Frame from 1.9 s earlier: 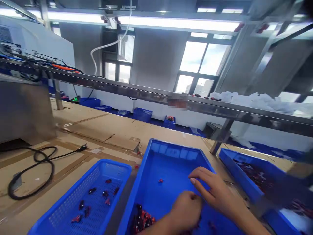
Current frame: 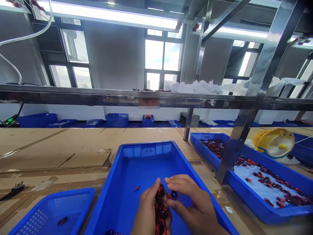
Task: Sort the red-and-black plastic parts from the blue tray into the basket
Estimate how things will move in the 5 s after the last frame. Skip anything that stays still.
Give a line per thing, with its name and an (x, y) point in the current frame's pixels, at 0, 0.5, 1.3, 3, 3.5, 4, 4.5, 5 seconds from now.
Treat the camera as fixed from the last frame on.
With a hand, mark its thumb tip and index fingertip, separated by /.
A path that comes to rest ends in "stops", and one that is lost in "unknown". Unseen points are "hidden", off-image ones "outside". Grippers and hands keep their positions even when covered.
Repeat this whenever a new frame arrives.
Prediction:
handful of red-and-black plastic parts: (161, 209) (160, 221) (156, 217) (165, 228) (156, 213) (148, 201) (150, 209) (151, 210)
left hand: (160, 176)/(166, 198) (158, 187)/(166, 204) (166, 187)/(170, 200) (164, 187)/(171, 197) unknown

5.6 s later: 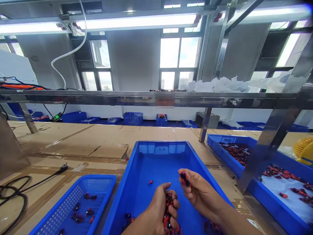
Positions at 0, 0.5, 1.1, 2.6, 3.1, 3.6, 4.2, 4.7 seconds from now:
handful of red-and-black plastic parts: (168, 210) (164, 200) (158, 191) (158, 196) (166, 201) (154, 189) (158, 191) (169, 202)
small bunch of red-and-black plastic parts: hidden hidden hidden hidden hidden (189, 204) (183, 206) (188, 214)
left hand: (171, 184)/(172, 197) (168, 177)/(168, 187) (155, 172)/(157, 180) (158, 172)/(157, 184) (167, 179)/(166, 188) (156, 170)/(154, 179) (156, 172)/(156, 183) (171, 181)/(174, 197)
right hand: (185, 174)/(179, 172) (186, 173)/(180, 176) (163, 206)/(171, 209) (171, 220)/(162, 209) (171, 219)/(170, 214) (180, 185)/(176, 202) (165, 204)/(166, 201) (173, 206)/(165, 199)

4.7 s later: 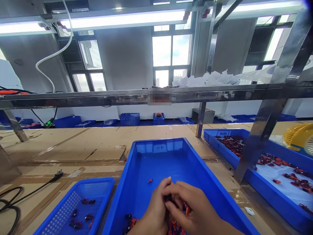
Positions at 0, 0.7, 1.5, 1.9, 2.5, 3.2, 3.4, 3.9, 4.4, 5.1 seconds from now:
handful of red-and-black plastic parts: (168, 199) (165, 192) (168, 178) (169, 184) (177, 199) (173, 192) hidden hidden hidden (178, 192)
small bunch of red-and-black plastic parts: (186, 209) (189, 188) (197, 184) (198, 186) (200, 199) (196, 198) (197, 186) hidden hidden hidden
red-and-black plastic part: hidden hidden hidden hidden (191, 191) (187, 187) (182, 176) hidden hidden hidden
left hand: (169, 178)/(172, 194) (159, 165)/(168, 187) (176, 174)/(177, 168) (178, 181)/(178, 169) (195, 195)/(192, 183) (192, 191)/(187, 182) unknown
right hand: (172, 203)/(163, 197) (171, 188)/(168, 179) (189, 171)/(185, 175) (190, 172)/(187, 177) (186, 178)/(191, 193) (182, 176)/(189, 195) (187, 169)/(191, 181) (298, 163)/(295, 161) (169, 189)/(168, 176) (183, 194)/(182, 186)

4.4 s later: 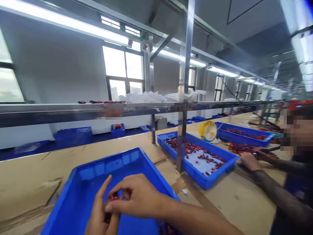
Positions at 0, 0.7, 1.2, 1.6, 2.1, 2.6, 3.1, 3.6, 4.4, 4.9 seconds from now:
handful of red-and-black plastic parts: hidden (123, 212) (110, 209) (107, 214) (117, 219) (107, 227) (112, 226) (118, 222) (114, 198) hidden
small bunch of red-and-black plastic parts: hidden hidden (144, 193) (139, 210) (141, 203) (145, 184) (135, 212) (134, 207) (133, 201) (138, 200)
right hand: (106, 214)/(108, 199) (121, 211)/(120, 204) (135, 182)/(137, 190) (123, 197)/(125, 206) (122, 213)/(125, 204) (139, 172)/(137, 182) (118, 226)/(114, 214) (122, 225)/(119, 222) (126, 205)/(123, 199) (129, 205)/(128, 198)

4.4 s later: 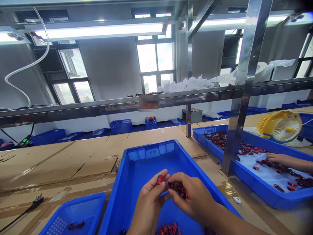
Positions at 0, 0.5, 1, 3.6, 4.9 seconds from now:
left hand: (165, 181)/(166, 171) (169, 179)/(172, 174) (149, 184)/(175, 174) (161, 197)/(167, 202) (149, 181)/(156, 202)
right hand: (172, 191)/(169, 184) (175, 192)/(175, 186) (174, 190)/(170, 180) (133, 188)/(137, 183) (155, 201)/(149, 193)

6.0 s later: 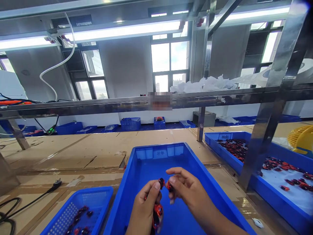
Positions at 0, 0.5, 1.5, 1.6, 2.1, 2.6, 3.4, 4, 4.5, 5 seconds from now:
handful of red-and-black plastic parts: (157, 212) (160, 216) (159, 203) (159, 203) (159, 208) (159, 215) (152, 220) (159, 221) (156, 217) (154, 214)
red-and-black plastic part: hidden hidden hidden hidden hidden hidden (167, 200) (172, 181) outside hidden
left hand: (160, 181)/(162, 190) (166, 187)/(167, 190) (170, 196)/(169, 189) (171, 195)/(169, 188) (157, 186)/(160, 180) (165, 186)/(162, 207) (161, 195)/(167, 188) (159, 191)/(166, 189) (140, 182)/(145, 179) (152, 184)/(158, 192)
right hand: (170, 177)/(166, 174) (172, 173)/(170, 187) (171, 174)/(166, 193) (168, 177)/(168, 195) (163, 202)/(167, 185) (169, 191)/(167, 186) (167, 204)/(168, 200) (171, 179)/(173, 196) outside (133, 212)/(133, 194)

